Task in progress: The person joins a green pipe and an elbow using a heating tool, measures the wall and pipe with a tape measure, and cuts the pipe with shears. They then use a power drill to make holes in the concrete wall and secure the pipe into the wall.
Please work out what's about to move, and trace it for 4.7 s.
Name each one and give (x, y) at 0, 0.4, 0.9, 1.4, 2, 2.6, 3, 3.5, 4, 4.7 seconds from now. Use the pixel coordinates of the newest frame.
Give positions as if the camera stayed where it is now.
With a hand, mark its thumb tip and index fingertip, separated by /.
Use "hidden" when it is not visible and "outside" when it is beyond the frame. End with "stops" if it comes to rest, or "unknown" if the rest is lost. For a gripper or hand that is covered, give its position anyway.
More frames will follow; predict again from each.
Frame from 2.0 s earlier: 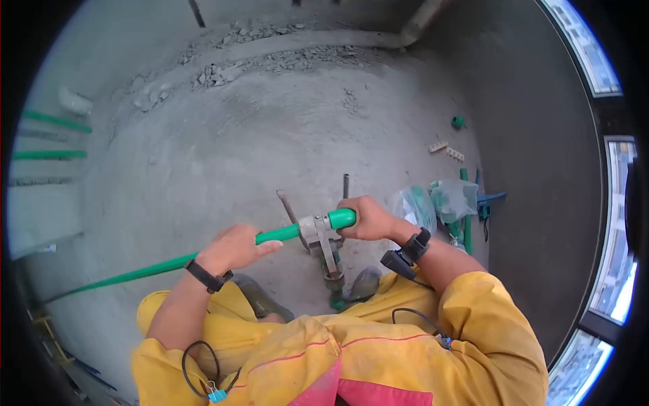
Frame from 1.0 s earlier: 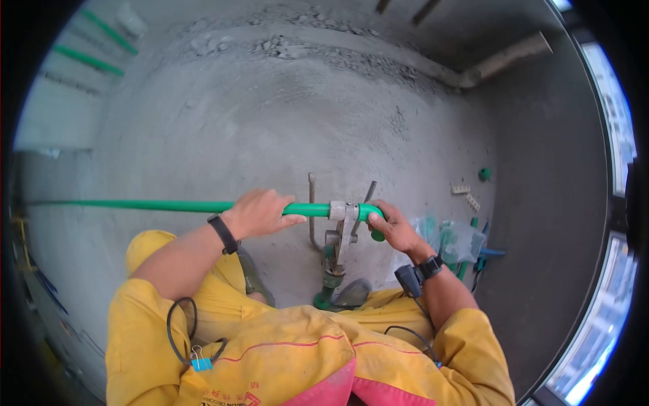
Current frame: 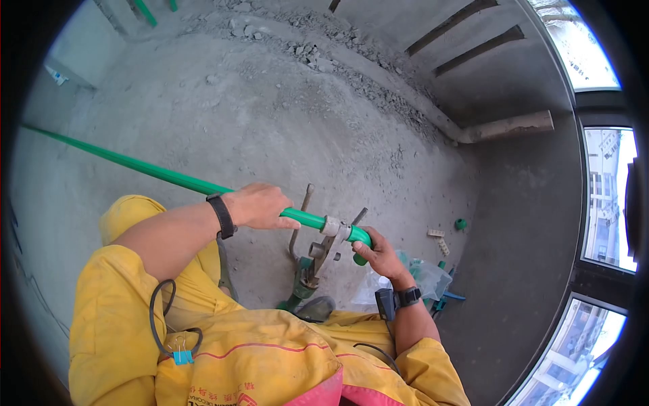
long green pipe: (167, 176) (141, 163) (125, 158) (159, 162) (171, 153) (76, 142) (106, 240) (115, 222) (121, 237) (123, 235)
green elbow fitting: (361, 238) (364, 236) (365, 232) (360, 235) (279, 274) (322, 246) (341, 312) (338, 307) (329, 326) (305, 316)
pipe heating tool: (314, 266) (316, 263) (321, 259) (323, 255) (323, 245) stops
left hand: (297, 227)/(277, 214) (299, 223)/(279, 212) (298, 216)/(280, 207) (299, 196)/(280, 188) (292, 192)/(275, 182) (237, 202)/(221, 161) (229, 307)/(202, 275) (240, 296)/(213, 264) (236, 308)/(203, 282) (225, 300)/(194, 277)
right hand: (355, 242)/(353, 235) (358, 240)/(356, 239) (366, 225)/(358, 234) (350, 245)/(358, 227) (279, 285)/(282, 266) (311, 257)/(320, 238) (335, 325)/(321, 304) (327, 321)/(314, 301) (314, 343)/(314, 308) (288, 334)/(286, 298)

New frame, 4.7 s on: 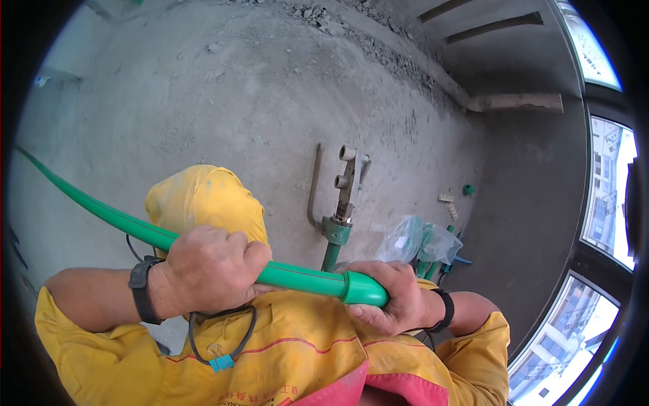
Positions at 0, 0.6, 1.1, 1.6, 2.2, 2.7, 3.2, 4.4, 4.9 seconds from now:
long green pipe: (147, 231) (153, 239) (156, 237) (252, 124) (272, 120) (277, 179) (297, 188) (303, 197) (307, 194)
green elbow fitting: (366, 290) (371, 294) (370, 288) (447, 181) (437, 176) (453, 222) (453, 212) (460, 226) (451, 239)
left hand: (276, 284)/(240, 265) (251, 262)/(236, 263) (261, 265)/(241, 260) (189, 142)/(179, 125) (251, 167)/(238, 152) (226, 242)/(214, 202) (264, 250)/(252, 219) (287, 266)/(283, 242) (279, 249)/(270, 215)
right hand: (350, 310)/(345, 274) (343, 309)/(339, 273) (347, 302)/(340, 272) (537, 224)/(517, 202) (515, 253)/(507, 217) (537, 290)/(541, 270) (543, 264)/(541, 239) (542, 289)/(546, 261) (531, 289)/(525, 288)

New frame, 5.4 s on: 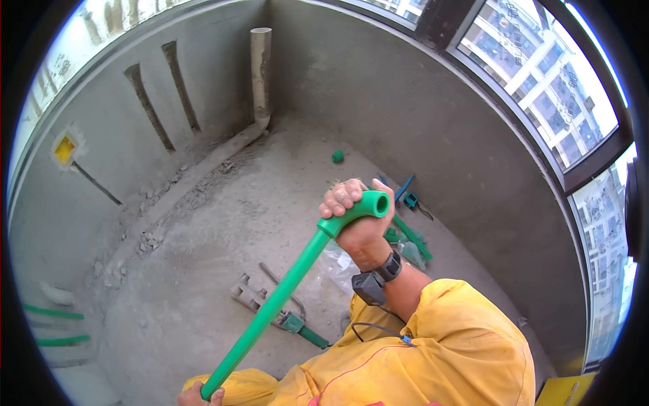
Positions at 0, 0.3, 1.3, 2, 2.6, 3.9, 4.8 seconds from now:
long green pipe: (256, 328) (160, 310) (154, 333) (151, 379) stops
green elbow fitting: (356, 208) (242, 183) (228, 210) stops
teal tape measure: (411, 201) (411, 201) (411, 201) (420, 196) (430, 192) (38, 302) (292, 185)
left hand: (220, 390)/(205, 381) (160, 372)/(146, 363) (173, 334)/(172, 337) (114, 377)/(115, 384) (131, 301)/(130, 296) (45, 325)/(47, 321) unknown
right hand: (379, 179)/(360, 199) (359, 153)/(338, 164) (473, 140)/(471, 141) (400, 207)/(403, 197) (433, 178)/(425, 183) (52, 312)/(38, 285) (298, 180)/(299, 178)

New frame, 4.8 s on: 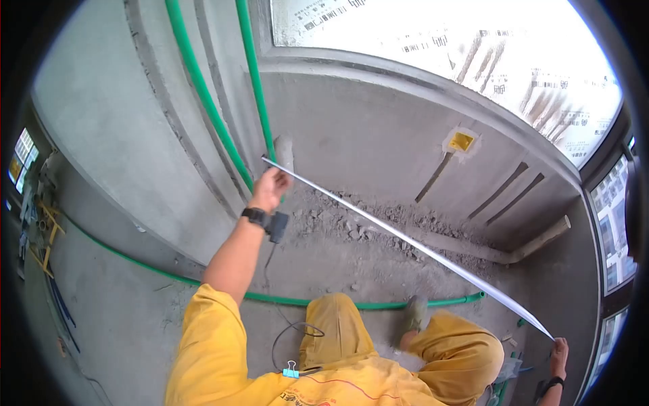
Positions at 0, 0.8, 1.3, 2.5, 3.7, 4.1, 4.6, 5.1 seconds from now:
long green pipe: (259, 297) (259, 297) (259, 297) (259, 297) (259, 297) (259, 297) (259, 297) (355, 293)
teal tape measure: (558, 345) (547, 359) (520, 283) (508, 255) (524, 270) (533, 397) (511, 390) (442, 391)
left hand: (280, 167)/(283, 168) (335, 179)/(340, 181) (331, 152)/(335, 155) (340, 137)/(341, 140) (357, 154)/(359, 158) (411, 210)/(412, 213) (429, 258)/(427, 262) (305, 305)/(306, 298)
right hand: (555, 343)/(555, 342) (545, 359)/(547, 357) (523, 288)/(521, 291) (510, 246)/(509, 248) (528, 262)/(524, 261) (540, 391)/(536, 387) (503, 376)/(501, 378) (447, 377)/(440, 378)

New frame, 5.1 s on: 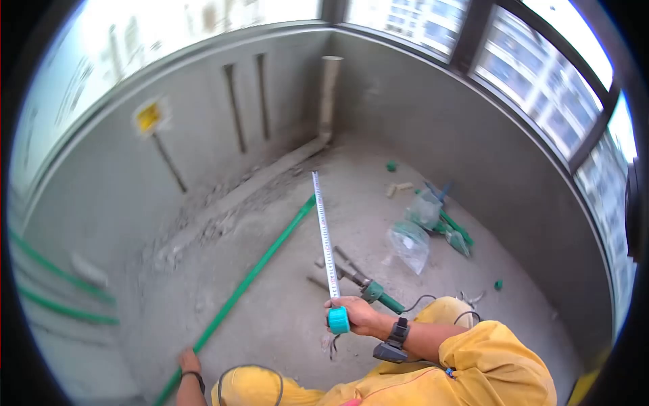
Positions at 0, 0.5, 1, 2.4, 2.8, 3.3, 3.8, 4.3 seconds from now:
long green pipe: (228, 304) (289, 214) (323, 221) (393, 226) (385, 242) (325, 285) (328, 299) (328, 298)
green elbow fitting: (312, 200) (426, 76) (431, 89) hidden hidden hidden hidden hidden
teal tape measure: (338, 320) (407, 245) (424, 253) (370, 336) (382, 312) (331, 361) (323, 369) (318, 371)
left hand: (194, 356)/(190, 350) (243, 329)/(228, 311) (288, 325)/(272, 310) (426, 221)/(408, 230) (325, 301)/(316, 295) (305, 335)/(301, 346) (317, 339)/(304, 331) (318, 338)/(313, 335)
right hand: (332, 299)/(326, 307) (414, 217)/(399, 223) (429, 224)/(414, 232) (379, 299)/(351, 319) (392, 276)/(364, 291) (340, 334)/(311, 340) (330, 341)/(302, 351) (325, 344)/(304, 354)

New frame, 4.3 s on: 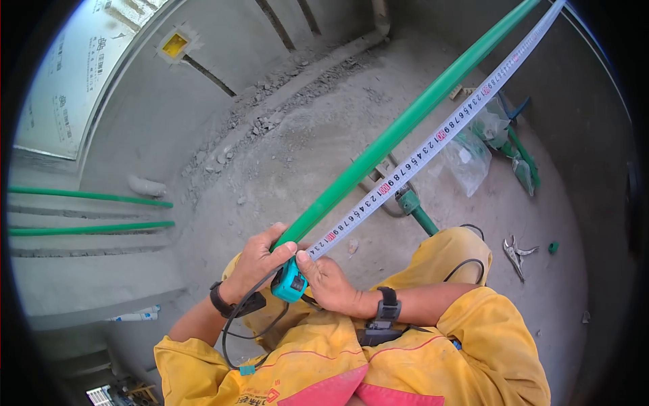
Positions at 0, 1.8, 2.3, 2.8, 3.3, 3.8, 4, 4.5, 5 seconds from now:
long green pipe: (324, 202) (327, 101) (298, 120) (277, 136) (205, 105) (192, 78) (222, 112) (226, 161) (204, 194)
teal tape measure: (290, 281) (516, 258) (506, 263) stops
blue pipe shears: (515, 112) (515, 112) (515, 112) (515, 112) (505, 106) (512, 109) (509, 112) (546, 143) (502, 105)
left hand: (293, 246)/(298, 240) (275, 231)/(274, 231) unknown
right hand: (301, 254)/(288, 259) (525, 245)/(530, 246) unknown

